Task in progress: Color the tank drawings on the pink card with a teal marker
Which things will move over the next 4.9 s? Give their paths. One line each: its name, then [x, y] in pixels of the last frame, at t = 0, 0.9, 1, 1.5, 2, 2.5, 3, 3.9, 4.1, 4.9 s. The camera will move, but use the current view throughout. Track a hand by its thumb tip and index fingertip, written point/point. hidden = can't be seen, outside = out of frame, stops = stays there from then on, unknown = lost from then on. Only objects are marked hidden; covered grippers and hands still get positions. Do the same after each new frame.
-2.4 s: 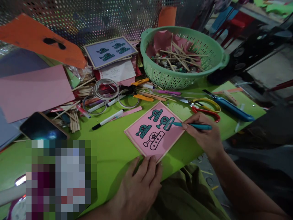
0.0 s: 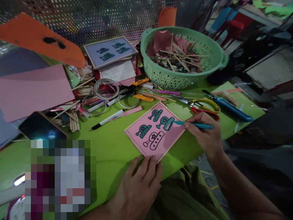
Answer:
teal marker: [194, 125] [189, 131] [189, 131] [192, 129] [192, 129] [189, 132] [192, 129] [192, 127] [193, 125] [198, 124]
right hand: [184, 122]/[187, 125] [178, 131]/[183, 132] [178, 131]/[182, 132] [181, 128]/[185, 130] [181, 127]/[185, 129] [177, 131]/[182, 132] [180, 128]/[185, 130] [181, 125]/[186, 127] [181, 123]/[186, 126] [186, 121]/[191, 122]

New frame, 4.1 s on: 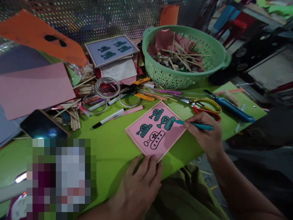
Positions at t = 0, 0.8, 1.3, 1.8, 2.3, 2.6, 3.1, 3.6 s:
teal marker: [194, 125] [199, 124] [185, 138] [185, 135] [192, 125] [187, 123] [182, 125] [174, 129]
right hand: [182, 123]/[187, 125] [187, 121]/[192, 122] [175, 138]/[179, 138] [177, 135]/[180, 132] [189, 123]/[188, 122] [185, 121]/[183, 121] [176, 122]/[177, 122] [165, 129]/[169, 126]

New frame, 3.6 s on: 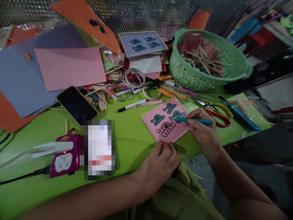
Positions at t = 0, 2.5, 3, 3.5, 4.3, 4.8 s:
teal marker: [194, 120] [126, 151] [117, 153] [148, 141] [188, 124] [189, 124]
right hand: [186, 119]/[188, 118] [129, 166]/[113, 168] [120, 166]/[107, 170] unknown

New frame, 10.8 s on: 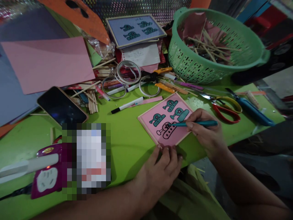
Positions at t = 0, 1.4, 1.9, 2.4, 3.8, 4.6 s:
teal marker: [195, 124] [193, 123] [191, 123] [191, 124] [189, 124] [191, 124]
right hand: [185, 123]/[189, 125] [182, 122]/[187, 123] [180, 121]/[186, 124] [180, 122]/[185, 124] [179, 124]/[183, 125] [181, 122]/[187, 124]

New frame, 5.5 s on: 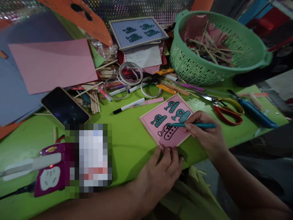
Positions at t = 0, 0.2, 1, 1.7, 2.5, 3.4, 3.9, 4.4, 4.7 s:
right hand: [182, 123]/[188, 125] [183, 122]/[189, 125] [181, 125]/[185, 126] [181, 124]/[187, 126] [181, 123]/[185, 125] [179, 127]/[183, 128] [180, 124]/[185, 126] [179, 128]/[183, 129] [178, 129]/[182, 129]

